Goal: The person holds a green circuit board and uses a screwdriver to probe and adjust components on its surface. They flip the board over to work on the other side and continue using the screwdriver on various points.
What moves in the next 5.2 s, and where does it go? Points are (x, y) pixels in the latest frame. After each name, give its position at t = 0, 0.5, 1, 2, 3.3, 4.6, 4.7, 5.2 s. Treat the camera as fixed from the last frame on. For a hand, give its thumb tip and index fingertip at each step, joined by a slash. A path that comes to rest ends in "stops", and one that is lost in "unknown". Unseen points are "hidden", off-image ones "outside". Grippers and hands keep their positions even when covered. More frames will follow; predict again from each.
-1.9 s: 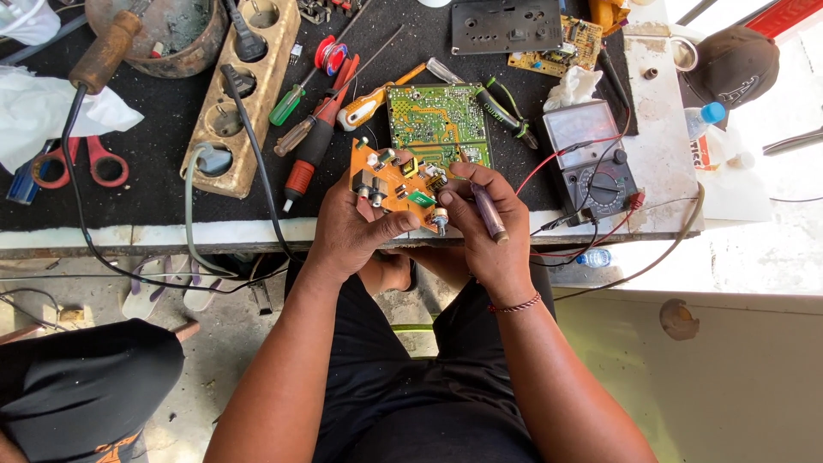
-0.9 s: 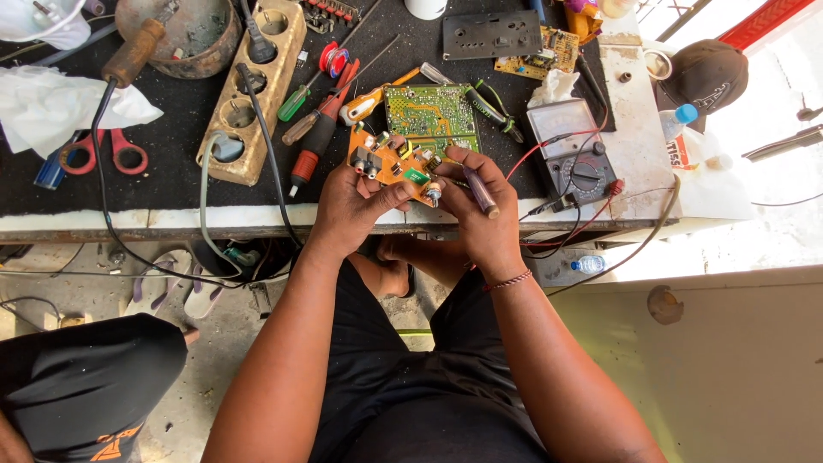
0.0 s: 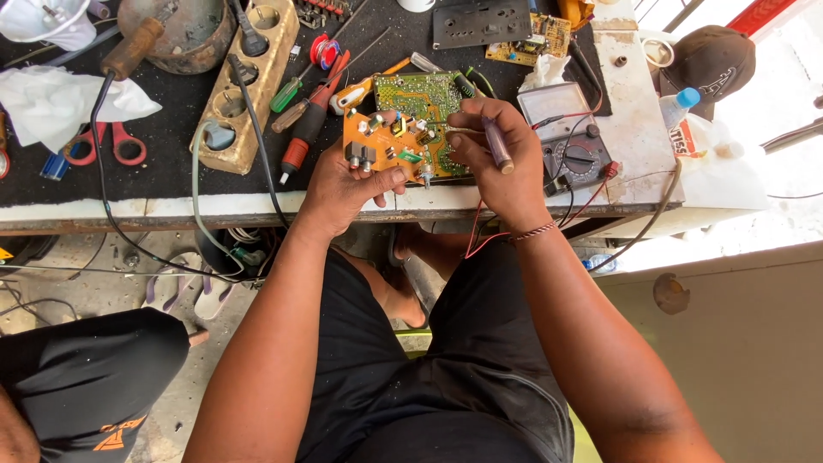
orange and green circuit board: (401, 145) (396, 139) (386, 139) (387, 134) (390, 120) (386, 121) stops
purple-handled screwdriver: (492, 136) (467, 140) (468, 142) (478, 140) (472, 139) (468, 135) stops
left hand: (407, 174)/(396, 152) (411, 161)/(404, 144) (397, 158)/(398, 151) (387, 164)/(389, 152) (384, 134)/(369, 98) (374, 153)/(366, 118) stops
right hand: (452, 141)/(463, 108) (429, 144)/(435, 116) (427, 146)/(437, 116) (427, 151)/(450, 114) (419, 156)/(446, 114) (422, 157)/(441, 115) (422, 158)/(438, 115) (422, 151)/(441, 106)

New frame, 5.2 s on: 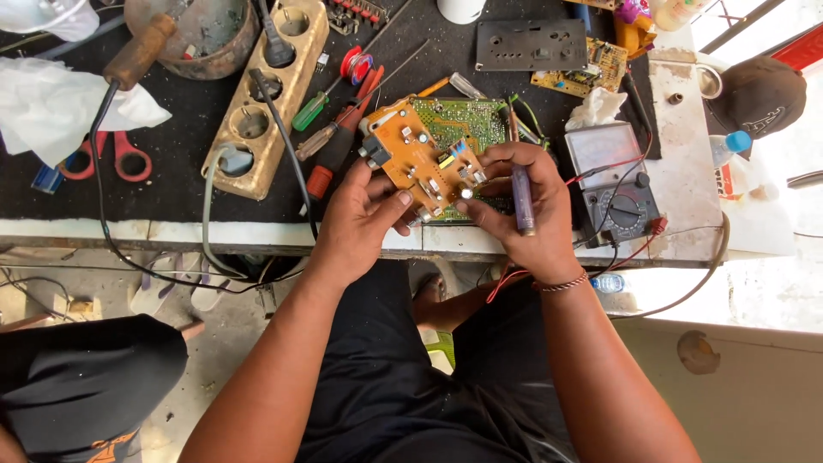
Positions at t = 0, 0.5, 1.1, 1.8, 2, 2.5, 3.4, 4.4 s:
orange and green circuit board: (419, 158) (449, 166) (462, 171) (451, 169) (451, 170) (443, 143) (440, 139) (451, 136)
purple-handled screwdriver: (521, 186) (543, 187) (547, 188) (523, 198) (524, 199) (528, 197) (516, 203) (521, 200)
left hand: (408, 195)/(402, 155) (439, 193)/(437, 167) (433, 176)/(443, 154) (427, 173)/(438, 156) (428, 173)/(439, 158) (426, 165)/(417, 145) (427, 163)/(403, 145) (410, 159)/(427, 126)
right hand: (461, 203)/(490, 156) (482, 201)/(519, 156) (491, 194)/(520, 145) (482, 194)/(499, 167) (480, 193)/(498, 168) (474, 194)/(499, 166) (481, 174)/(493, 174) (495, 170)/(501, 181)

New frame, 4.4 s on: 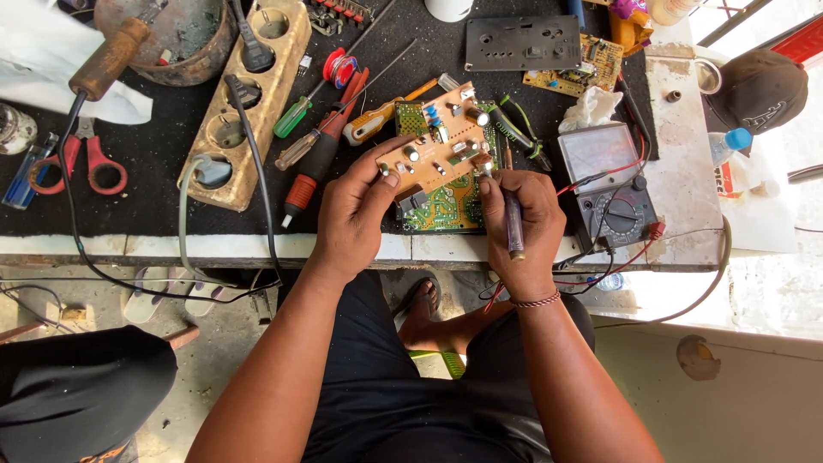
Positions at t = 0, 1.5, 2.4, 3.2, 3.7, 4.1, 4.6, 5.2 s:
left hand: (394, 172)/(411, 137) (381, 173)/(406, 137) (383, 168)/(409, 141) (411, 184)/(409, 145) (408, 180)/(408, 144) stops

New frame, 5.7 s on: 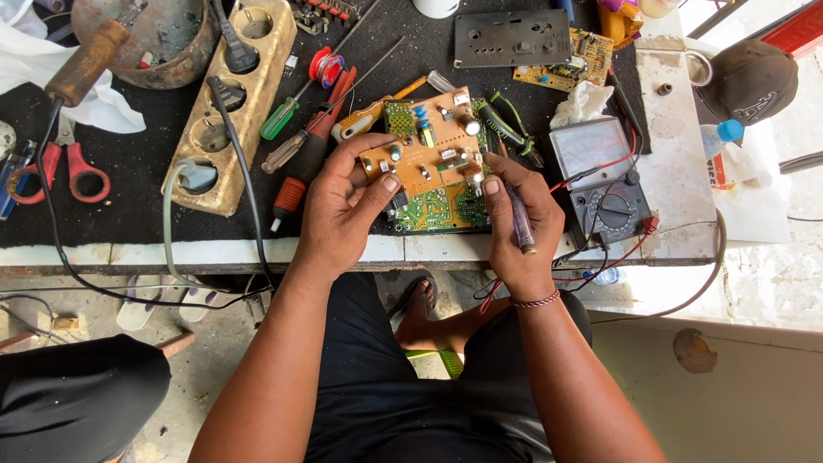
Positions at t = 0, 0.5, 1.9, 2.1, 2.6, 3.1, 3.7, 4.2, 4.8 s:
orange and green circuit board: (424, 148) (426, 152) (428, 150) (434, 160) (432, 168) (430, 157) stops
left hand: (392, 178)/(389, 138) (386, 176)/(393, 130) (383, 175)/(385, 144) (389, 177)/(392, 152) (398, 191)/(405, 169) (388, 196)/(377, 117) (383, 202)/(381, 115) stops
right hand: (492, 180)/(488, 166) (486, 180)/(481, 173) (482, 179)/(481, 173) (489, 180)/(484, 175) (486, 194)/(489, 180) (477, 197)/(492, 175) (474, 197)/(493, 174) stops

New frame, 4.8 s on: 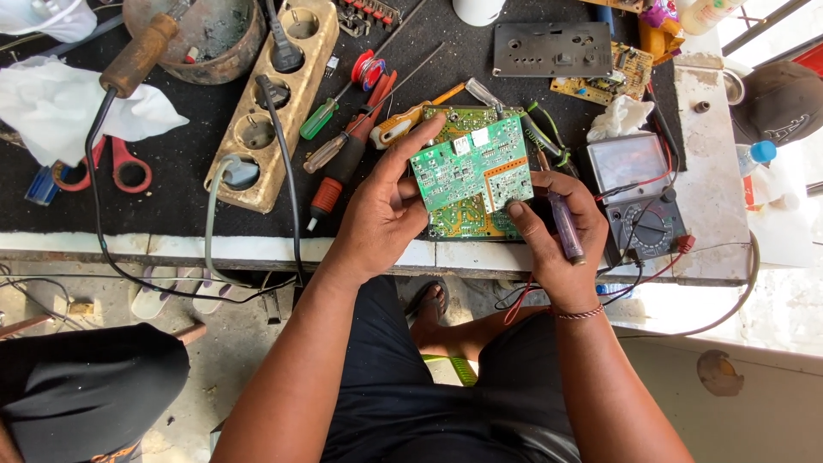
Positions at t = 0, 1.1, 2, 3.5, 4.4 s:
left hand: (421, 207)/(435, 124) (425, 209)/(439, 125) (427, 211)/(439, 128) (427, 211)/(439, 129) (430, 210)/(444, 141)

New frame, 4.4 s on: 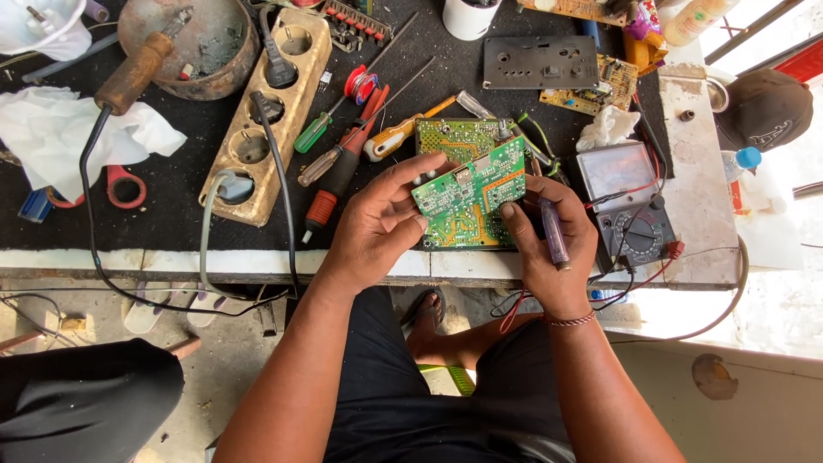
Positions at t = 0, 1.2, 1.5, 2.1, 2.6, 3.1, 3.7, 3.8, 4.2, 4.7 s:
orange and green circuit board: (471, 181) (467, 158) (457, 151) stops
purple-handled screwdriver: (550, 223) (562, 214) (564, 218) (588, 224) (543, 271) (537, 267) stops
left hand: (424, 221)/(437, 152) (429, 220)/(422, 170) (444, 217)/(410, 185) (459, 214)/(428, 200) (463, 221)/(426, 207) stops
right hand: (509, 209)/(526, 187) (526, 198)/(554, 157) (539, 195)/(554, 157) (557, 195)/(573, 169) (495, 249)/(510, 226) (491, 245)/(498, 226) (494, 241)/(493, 230) (495, 240)/(495, 231) (497, 239)/(493, 228) (501, 242)/(497, 233)

